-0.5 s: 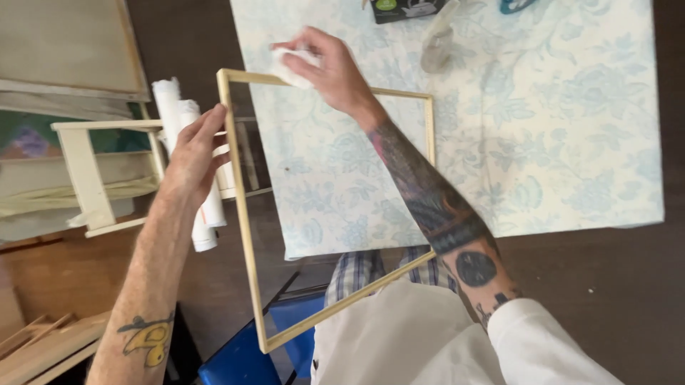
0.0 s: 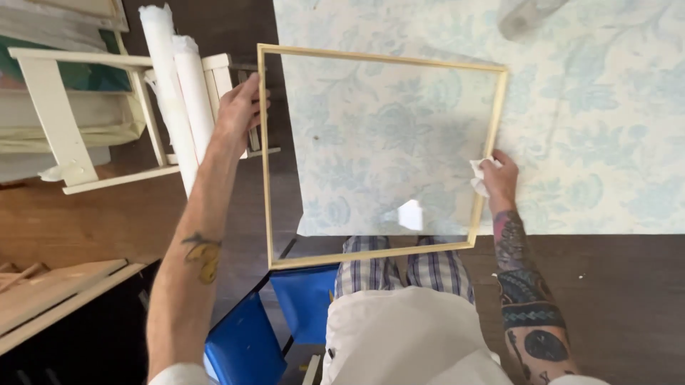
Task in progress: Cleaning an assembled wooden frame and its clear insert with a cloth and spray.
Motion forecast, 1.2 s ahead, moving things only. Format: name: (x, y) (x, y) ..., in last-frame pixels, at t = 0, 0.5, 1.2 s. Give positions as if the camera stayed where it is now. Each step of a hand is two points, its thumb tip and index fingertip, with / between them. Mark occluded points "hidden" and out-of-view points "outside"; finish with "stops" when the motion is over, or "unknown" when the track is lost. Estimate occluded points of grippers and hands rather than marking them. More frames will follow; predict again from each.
wooden frame with clear insert: (377, 158) (393, 146) (398, 147)
white cleaning cloth: (482, 175) (491, 175) (583, 159)
left hand: (259, 73)/(259, 85) (294, 78)/(298, 86) (292, 110)/(292, 109)
right hand: (478, 162)/(492, 152) (491, 166)/(509, 154) (571, 148)/(598, 150)

